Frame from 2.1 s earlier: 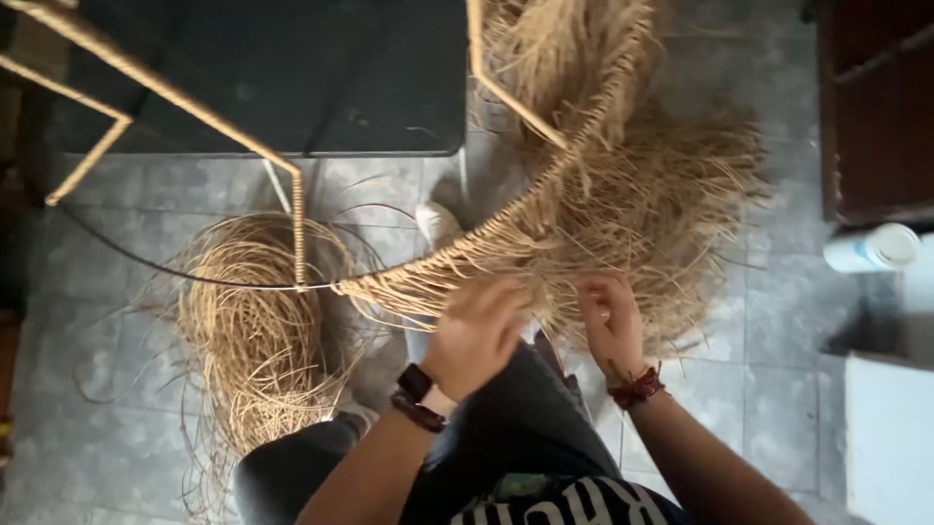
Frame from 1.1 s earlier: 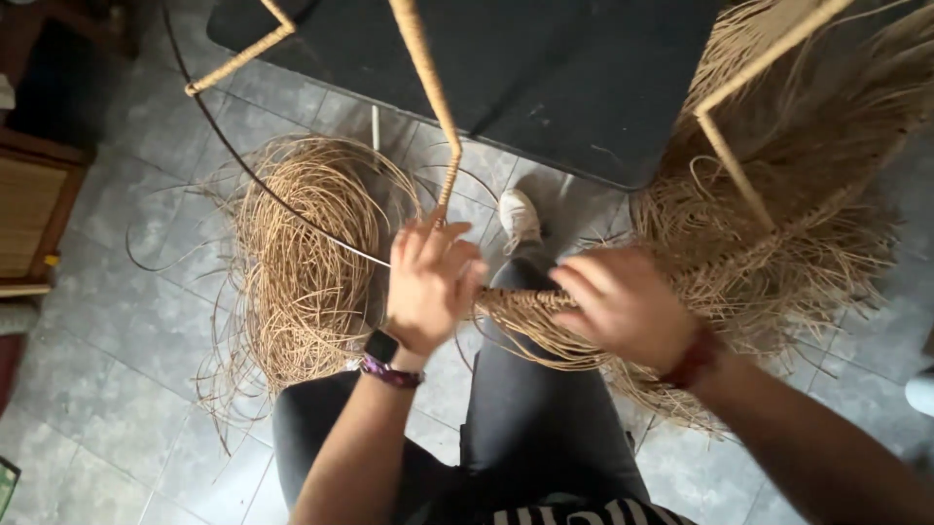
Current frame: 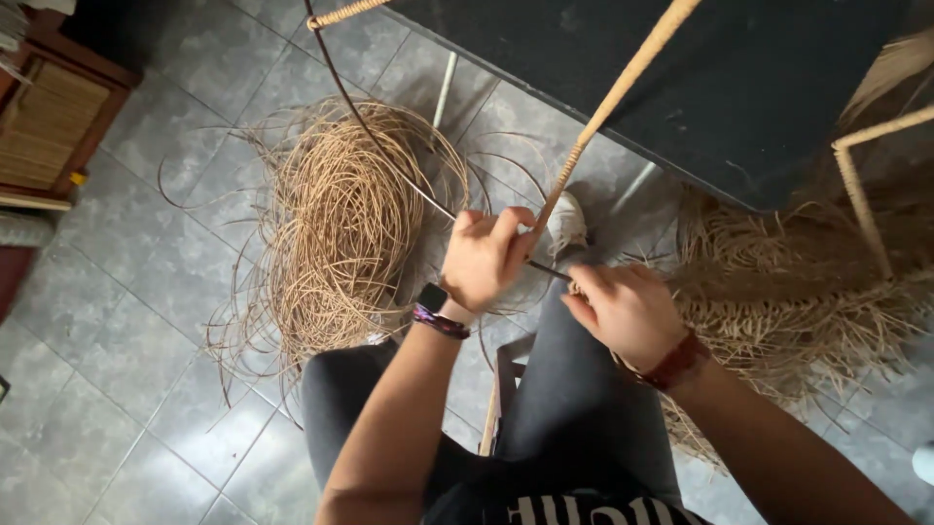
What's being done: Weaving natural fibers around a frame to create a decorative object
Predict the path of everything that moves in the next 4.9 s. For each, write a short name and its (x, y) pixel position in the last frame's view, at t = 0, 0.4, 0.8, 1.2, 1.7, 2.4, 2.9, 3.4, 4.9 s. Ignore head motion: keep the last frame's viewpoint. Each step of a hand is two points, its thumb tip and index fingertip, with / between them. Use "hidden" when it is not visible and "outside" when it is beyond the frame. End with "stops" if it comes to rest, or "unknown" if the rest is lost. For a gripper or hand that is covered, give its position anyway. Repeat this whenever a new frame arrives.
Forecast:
wire hoop frame with wrapped spokes and fiber fringe: (540, 227) (510, 245) stops
long tan fiber strand: hidden hidden hidden hidden hidden (356, 360) (358, 310) (436, 329) (501, 362)
left hand: (538, 233)/(534, 221) (480, 345)/(488, 330) (351, 342)/(359, 335) (288, 308)/(295, 302) (303, 309)/(312, 302) (238, 321)/(240, 309) (446, 458)/(447, 400) (489, 397)/(488, 414) (487, 422)/(484, 430)
right hand: (563, 288)/(571, 277) (513, 392)/(501, 356) (394, 334)/(381, 332) (333, 278)/(330, 278) (330, 281)/(330, 274) (410, 359)/(412, 362) (408, 337)/(397, 338) (434, 336)/(416, 320) (486, 300)/(448, 291)

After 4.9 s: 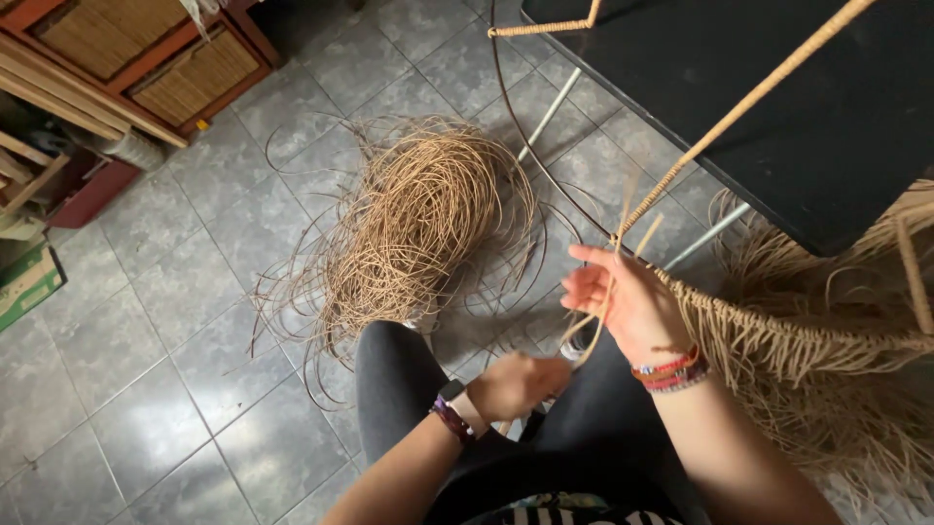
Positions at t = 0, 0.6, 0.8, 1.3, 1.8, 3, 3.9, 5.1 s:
long tan fiber strand: (600, 321) (552, 316) (581, 290) (561, 290) (639, 355) (662, 324) (649, 331) (573, 204)
left hand: (565, 379)/(558, 389) (546, 249)/(567, 263) (573, 292)/(588, 292) (463, 226)/(481, 217) (588, 361)/(604, 349) (543, 296)/(539, 298) (607, 327)/(617, 318) (606, 283)/(627, 252)
right hand: (616, 253)/(574, 249) (570, 317)/(542, 328) (554, 312)/(541, 337) (610, 329)/(604, 340) (672, 372)/(658, 376) (772, 382)/(763, 384) (705, 354)/(678, 319) (644, 250)/(649, 258)

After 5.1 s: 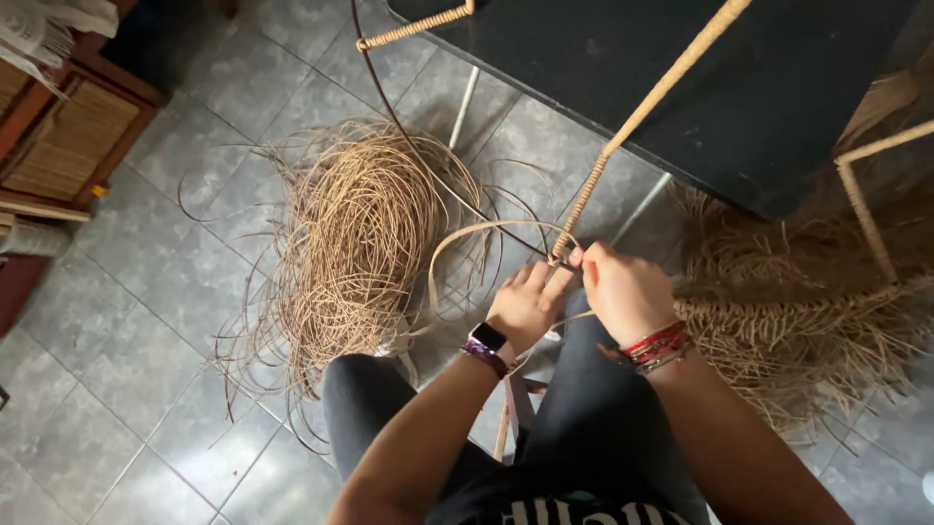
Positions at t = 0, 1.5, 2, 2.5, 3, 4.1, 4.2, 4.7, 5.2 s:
long tan fiber strand: (504, 223) (599, 173) (580, 250) (574, 234) (576, 262) (577, 269) (574, 283) (568, 296) (569, 316)
left hand: (560, 297)/(573, 263) (543, 362)/(543, 368) (560, 344)/(535, 356) (568, 315)/(575, 333) (577, 328)/(576, 325) (575, 314)/(583, 309) (571, 317)/(570, 317) (572, 321)/(564, 317) (570, 318)/(573, 313)
right hand: (589, 261)/(597, 268) (582, 326)/(577, 322) (590, 324)/(586, 318) (581, 322)/(577, 316) (583, 321)/(581, 315) (578, 326)/(576, 320) stops

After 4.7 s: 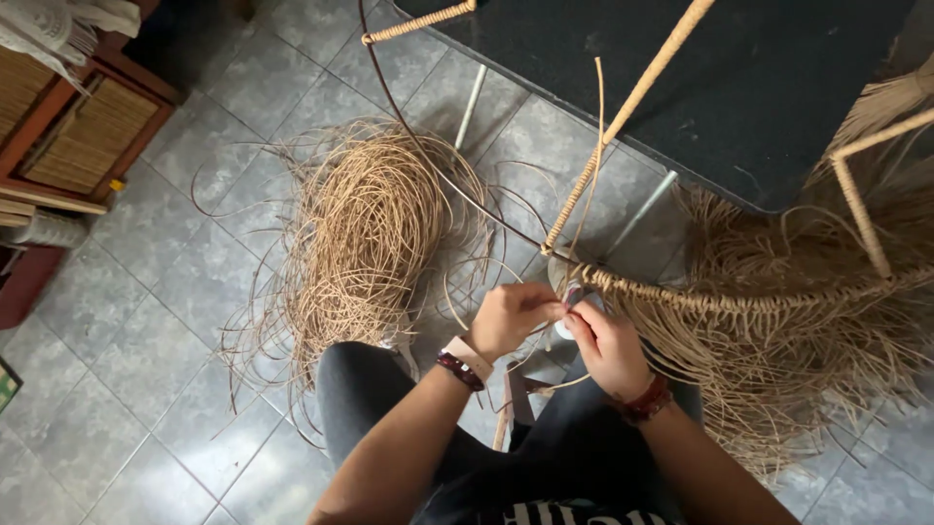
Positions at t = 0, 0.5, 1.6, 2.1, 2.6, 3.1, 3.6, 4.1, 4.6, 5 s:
wire hoop frame with wrapped spokes and fiber fringe: (549, 245) (549, 245) (549, 245) (549, 245) (549, 245) (568, 209) (555, 230) (548, 247) (552, 242) (560, 256)
long tan fiber strand: (563, 284) (564, 304) (556, 311) (529, 298) (520, 266) (571, 284) (565, 288) (553, 292) (535, 304) (535, 304)
left hand: (567, 309)/(560, 306) (565, 306)/(569, 302) (561, 306)/(562, 304) (565, 315)/(564, 289) (588, 274)/(590, 260) (579, 212)/(573, 209) (563, 202)/(560, 204) (537, 304)/(540, 331) (553, 303)/(549, 267) (597, 308)/(609, 300)
right hand: (570, 317)/(568, 313) (570, 314)/(568, 313) (570, 317)/(569, 321) (576, 315)/(567, 316) (591, 305)/(594, 292) (574, 319)/(569, 317) (564, 329)/(560, 328) (575, 315)/(575, 309) (582, 266)/(589, 259) (573, 271)/(575, 257)

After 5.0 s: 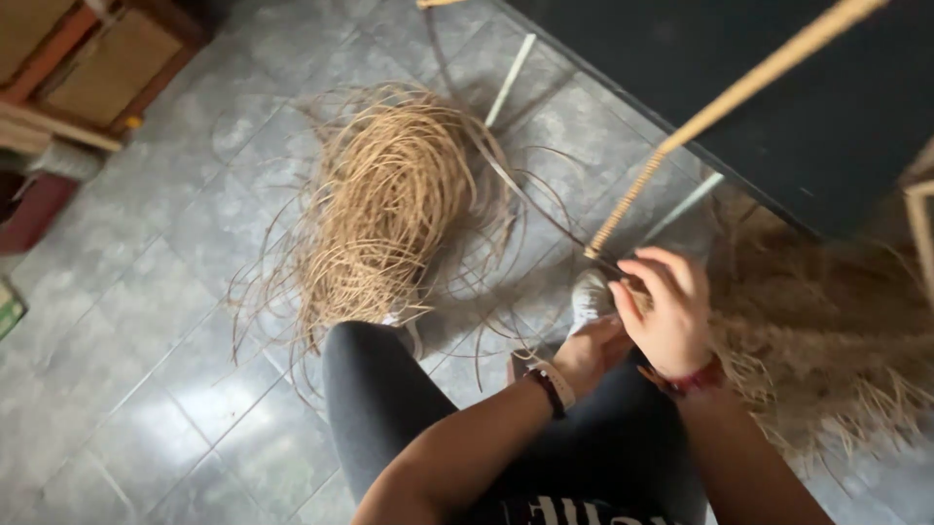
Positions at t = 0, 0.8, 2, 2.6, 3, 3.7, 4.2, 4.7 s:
long tan fiber strand: hidden hidden (389, 260) (449, 281) (404, 283) (434, 276) (535, 269) (517, 331)
left hand: (624, 316)/(636, 308) (339, 266)/(346, 258) (456, 373)/(459, 386) (516, 419)/(515, 409) (433, 315)/(461, 345) (447, 307)/(488, 288) (470, 363)/(494, 360) (523, 371)/(563, 357)
right hand: (614, 279)/(619, 264) (373, 246)/(379, 248) (388, 276)/(373, 284) (469, 315)/(445, 328) (497, 382)/(468, 383) (507, 366)/(505, 342) (536, 285)/(512, 301) (522, 354)/(506, 371)

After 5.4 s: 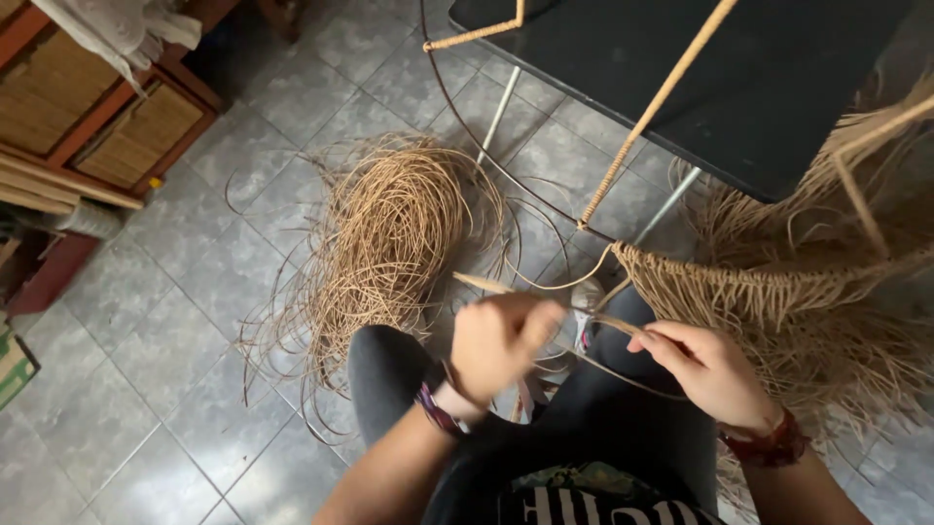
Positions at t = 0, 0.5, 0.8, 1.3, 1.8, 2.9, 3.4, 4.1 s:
long tan fiber strand: (606, 321) (620, 320) (498, 346) (474, 359) (466, 356) (529, 221) (484, 292) (486, 193)
left hand: (559, 308)/(536, 333) (478, 314)/(474, 311) (597, 357)/(605, 348) (613, 339)/(587, 330) (601, 335)/(592, 317) (570, 282)/(587, 259) (587, 247)/(585, 236) (605, 237)/(597, 241)
right hand: (648, 341)/(629, 351) (762, 371)/(744, 362) (637, 355)/(629, 344) (615, 336)/(615, 339) (604, 337)/(590, 336) (634, 219)/(629, 207) (602, 230)/(604, 217) (605, 267)/(613, 259)

